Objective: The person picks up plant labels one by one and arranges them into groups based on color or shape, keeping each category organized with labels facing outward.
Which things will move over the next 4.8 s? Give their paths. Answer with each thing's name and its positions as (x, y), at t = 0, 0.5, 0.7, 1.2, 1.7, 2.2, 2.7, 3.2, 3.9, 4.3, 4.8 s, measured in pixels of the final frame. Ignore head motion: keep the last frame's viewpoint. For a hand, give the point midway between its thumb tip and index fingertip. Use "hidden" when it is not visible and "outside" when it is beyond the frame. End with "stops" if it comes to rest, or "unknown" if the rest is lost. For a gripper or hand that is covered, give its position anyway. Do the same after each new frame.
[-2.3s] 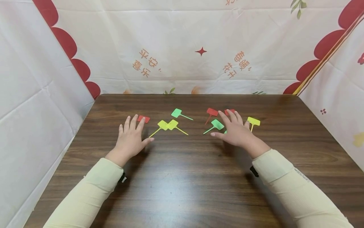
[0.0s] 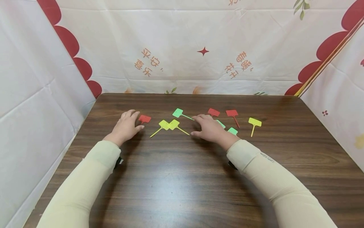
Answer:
right hand: (197, 125) (192, 124) (190, 124) (185, 126) (181, 126) (180, 126) unknown

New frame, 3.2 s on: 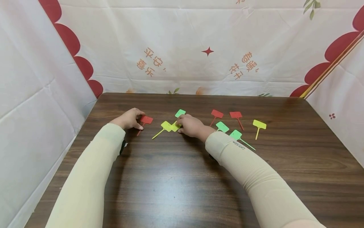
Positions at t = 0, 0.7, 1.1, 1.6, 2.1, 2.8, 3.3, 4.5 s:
red plant label: (146, 120) (146, 120) (146, 119) (146, 118) (144, 118) (143, 118) (140, 119) (149, 128)
left hand: (149, 121) (150, 122) (150, 121) (149, 120) (149, 119) (147, 119) (144, 120) (154, 129)

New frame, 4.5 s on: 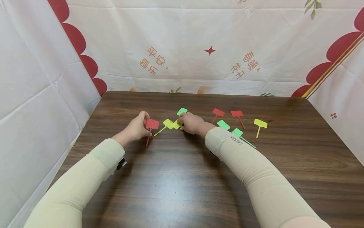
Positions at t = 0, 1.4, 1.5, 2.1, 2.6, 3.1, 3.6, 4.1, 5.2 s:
red plant label: (152, 125) (160, 134) (161, 134) (163, 136) stops
left hand: (156, 126) (164, 135) (165, 135) (167, 138) (168, 139) stops

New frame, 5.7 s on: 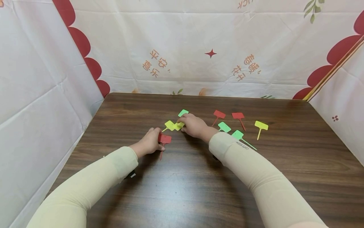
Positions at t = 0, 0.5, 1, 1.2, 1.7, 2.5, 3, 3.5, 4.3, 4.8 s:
right hand: (185, 127) (187, 126) (191, 125) (193, 124) (199, 121) (211, 117) (220, 112) (227, 108) (228, 111) (226, 114)

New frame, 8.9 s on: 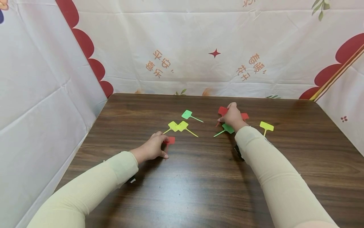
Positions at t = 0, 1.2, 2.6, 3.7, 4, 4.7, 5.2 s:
red plant label: (223, 111) (224, 108) (216, 111) (205, 120) (202, 124) (195, 132) (189, 134)
right hand: (229, 114) (230, 109) (222, 113) (212, 122) (208, 126) (201, 133) (195, 137)

